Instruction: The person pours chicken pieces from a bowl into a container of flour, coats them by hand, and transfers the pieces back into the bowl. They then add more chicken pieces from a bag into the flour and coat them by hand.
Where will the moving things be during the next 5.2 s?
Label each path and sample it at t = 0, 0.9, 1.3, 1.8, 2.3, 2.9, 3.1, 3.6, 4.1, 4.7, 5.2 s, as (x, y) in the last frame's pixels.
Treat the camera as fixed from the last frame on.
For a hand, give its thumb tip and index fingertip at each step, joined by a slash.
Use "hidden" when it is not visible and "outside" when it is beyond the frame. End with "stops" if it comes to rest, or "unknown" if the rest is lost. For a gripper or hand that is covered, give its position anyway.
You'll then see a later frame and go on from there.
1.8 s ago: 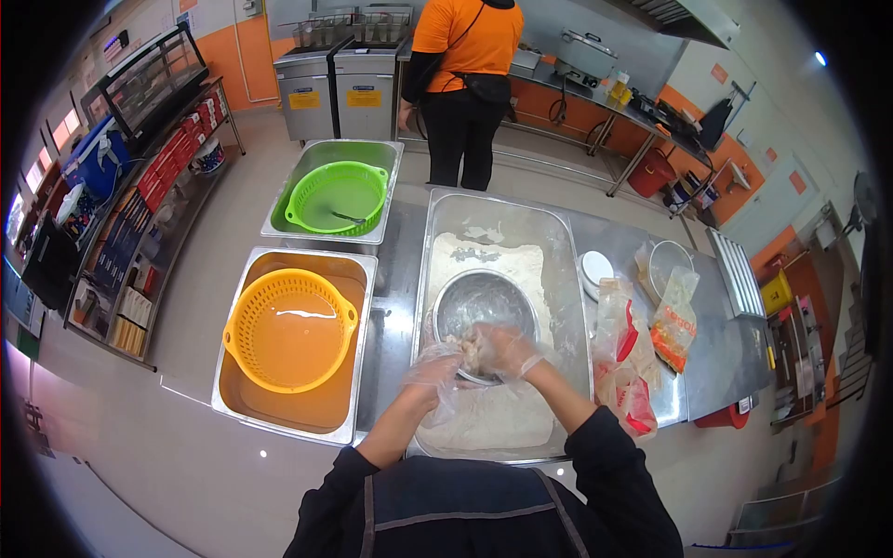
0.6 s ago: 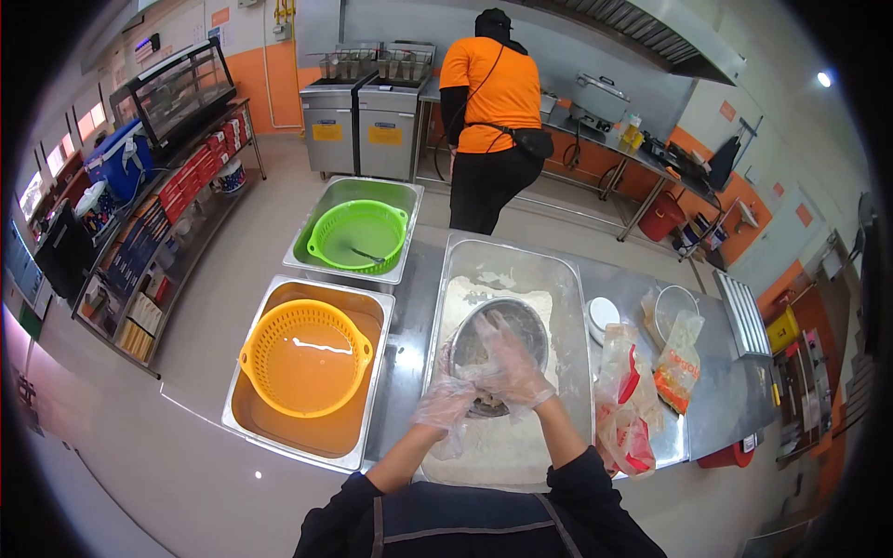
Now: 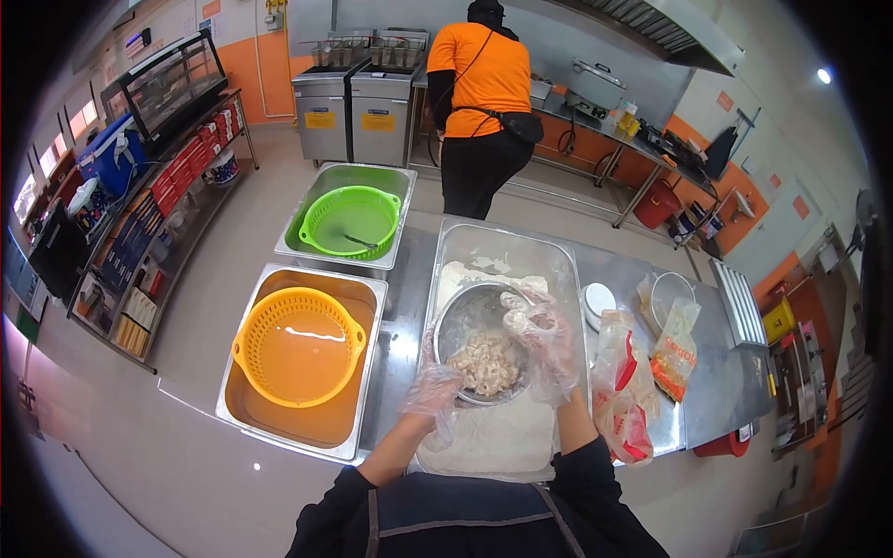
round stainless steel bowl: (484, 342) (491, 349) (486, 348) (491, 349) (485, 351) (494, 356) (499, 358) (505, 359) (494, 334) (531, 280) (613, 275)
bunch of raw chicken pieces: (486, 363) (479, 383) (474, 375) (478, 367) (475, 369) (476, 391) (479, 394) (483, 395) (510, 412) stops
left hand: (463, 383)/(432, 339) (464, 387)/(440, 362) (463, 382)/(461, 376) (474, 388)/(469, 390) (468, 387)/(456, 364) (478, 393)/(469, 360) (476, 396)/(470, 360) (472, 366)/(450, 347) (463, 359)/(447, 328) (508, 305)/(484, 281) (598, 271)/(594, 256)
right hand: (517, 331)/(526, 291) (499, 371)/(497, 357) (499, 365)/(497, 342) (463, 373)/(479, 349) (461, 380)/(470, 355) (471, 373)/(468, 364) (474, 388)/(471, 369) (490, 395)/(478, 383) (535, 398)/(535, 383) (544, 398)/(543, 384) (530, 401)/(521, 406)

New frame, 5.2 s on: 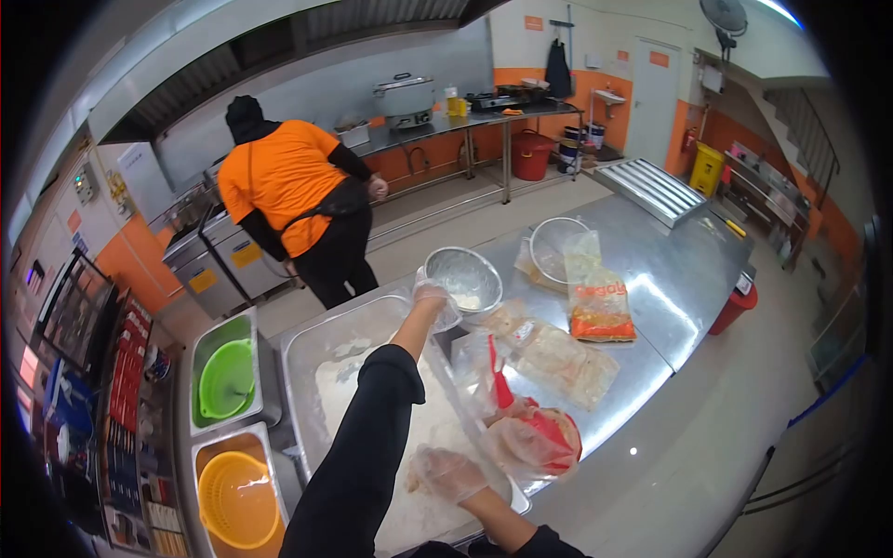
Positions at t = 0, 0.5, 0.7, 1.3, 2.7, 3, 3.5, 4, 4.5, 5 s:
bunch of raw chicken pieces: (423, 477) (423, 477) (423, 477) (423, 477) hidden hidden (378, 513) (387, 506) (381, 514) (378, 516)
left hand: (438, 290)/(431, 277) (392, 306)/(390, 301) (357, 408)/(356, 401) (396, 474)/(404, 464) (364, 468)/(363, 467) (357, 458)/(358, 458) (352, 452)/(351, 453) stops
right hand: (419, 464)/(422, 468) (433, 429)/(427, 414) (421, 392)/(392, 386) (397, 417)/(387, 394) (410, 467)/(416, 457) (449, 470)/(453, 459) (367, 519)/(373, 499) (386, 497)/(382, 471) (376, 527)/(373, 510) (383, 528)/(364, 511)

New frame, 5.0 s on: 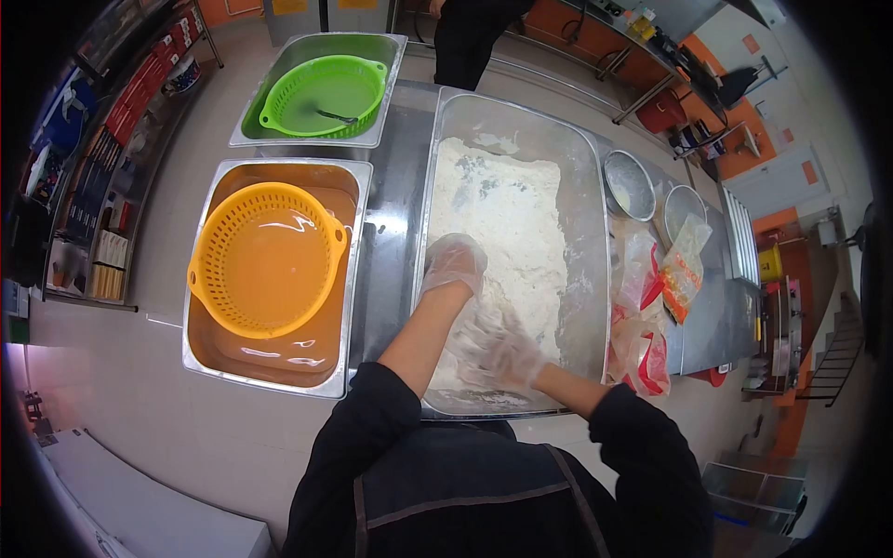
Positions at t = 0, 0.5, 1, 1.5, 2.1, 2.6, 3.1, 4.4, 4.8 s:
bunch of raw chicken pieces: (474, 352) (479, 340) (482, 357) (488, 339) (480, 324) (484, 340) (480, 314) (483, 309) (495, 296)
left hand: (474, 261)/(468, 256) (476, 250)/(466, 252) (476, 257)/(469, 256) (481, 248)/(469, 244) (485, 188)/(477, 188) (480, 190)/(473, 189) (478, 194)/(470, 196) (470, 207)/(470, 202) (470, 223)/(472, 218)
right hand: (470, 368)/(456, 337) (520, 309)/(507, 287) (488, 372)/(468, 352) (486, 335)/(477, 311) (492, 253)/(478, 244) (524, 309)/(520, 305) (471, 340)/(456, 311) (457, 314)/(457, 285) (488, 325)/(479, 307)

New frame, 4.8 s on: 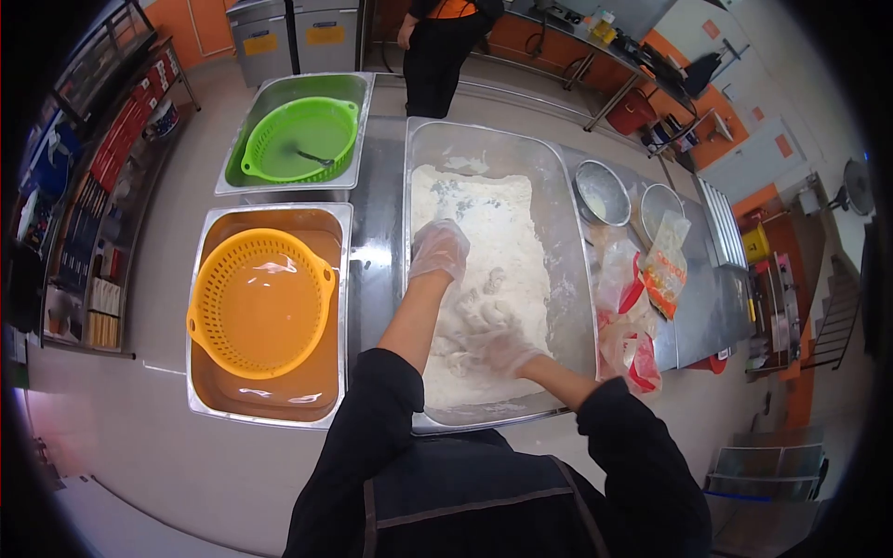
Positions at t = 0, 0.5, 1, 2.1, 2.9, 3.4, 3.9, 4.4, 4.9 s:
bunch of raw chicken pieces: (481, 317) (488, 317) (487, 316) (497, 315) (473, 303) (506, 308) (492, 308) (489, 316) (475, 301)
left hand: (450, 250)/(451, 245) (458, 339)/(457, 336) (458, 332)/(455, 326) (483, 293)/(476, 294) (463, 290)/(452, 284) (486, 291)/(478, 291) (478, 286)/(458, 280) (486, 285)/(467, 281) (484, 276)/(459, 275)
right hand: (477, 345)/(467, 329) (498, 345)/(494, 343) (501, 322)/(494, 314) (509, 297)/(504, 292) (482, 309)/(488, 297) (529, 304)/(532, 286) (511, 298)/(508, 274) (501, 306)/(507, 293) (467, 271)/(469, 266)

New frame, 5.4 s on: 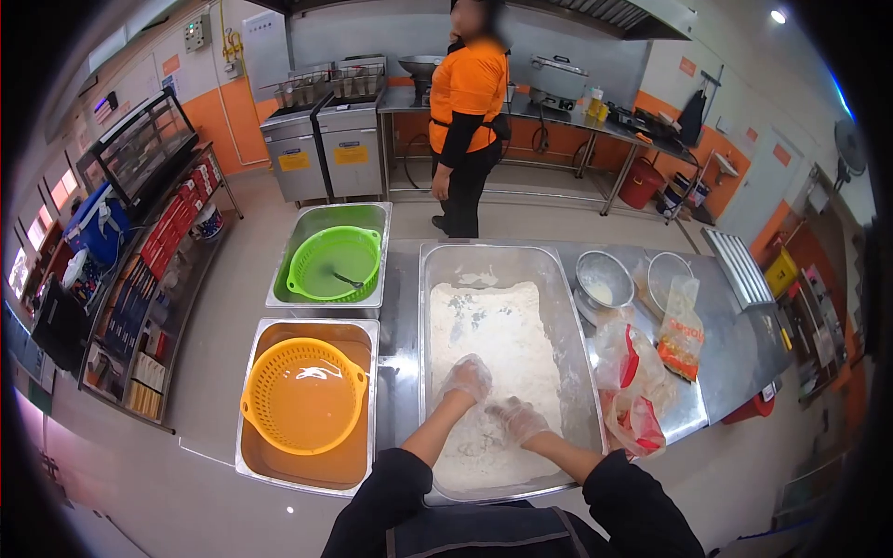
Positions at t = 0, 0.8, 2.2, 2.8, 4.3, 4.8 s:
bunch of raw chicken pieces: (488, 418) (502, 396) (512, 389) (510, 398) (509, 388) (492, 389)
left hand: (486, 383)/(480, 372) (498, 386)/(497, 378) (497, 391)/(488, 387) (508, 390)/(507, 381) (479, 394)/(473, 386) (483, 433)/(477, 424)
right hand: (505, 423)/(497, 405) (515, 391)/(514, 376) (531, 381)/(533, 369) (516, 393)/(515, 386) (530, 393)/(532, 391) (502, 408)/(508, 401)

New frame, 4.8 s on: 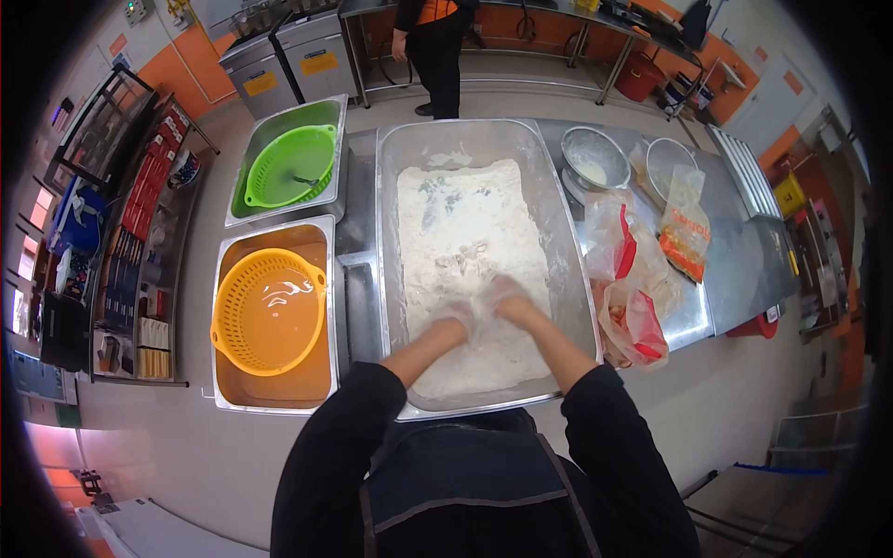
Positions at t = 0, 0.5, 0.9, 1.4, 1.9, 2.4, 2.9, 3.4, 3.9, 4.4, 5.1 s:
bunch of raw chicken pieces: (470, 279) (468, 276) (469, 278) (466, 266) (473, 266) (461, 269) (451, 294) (472, 280) (465, 271) (450, 278) (466, 264)
left hand: (464, 330)/(458, 320) (456, 359)/(456, 358) (449, 302)/(443, 287) (461, 294)/(455, 275) (453, 279)/(445, 275) (440, 265)/(435, 264) (430, 256)/(424, 252) (439, 276)/(435, 271) (455, 293)/(456, 296) (431, 255)/(423, 245) (437, 263)/(435, 261)
right hand: (480, 300)/(488, 292) (468, 335)/(458, 342) (487, 275)/(490, 266) (471, 250)/(486, 246) (489, 256)/(496, 254) (466, 273)/(473, 247) (441, 309)/(444, 280) (491, 246)/(499, 244) (491, 274)/(499, 264) (441, 287)/(440, 256) (481, 239)/(498, 227)

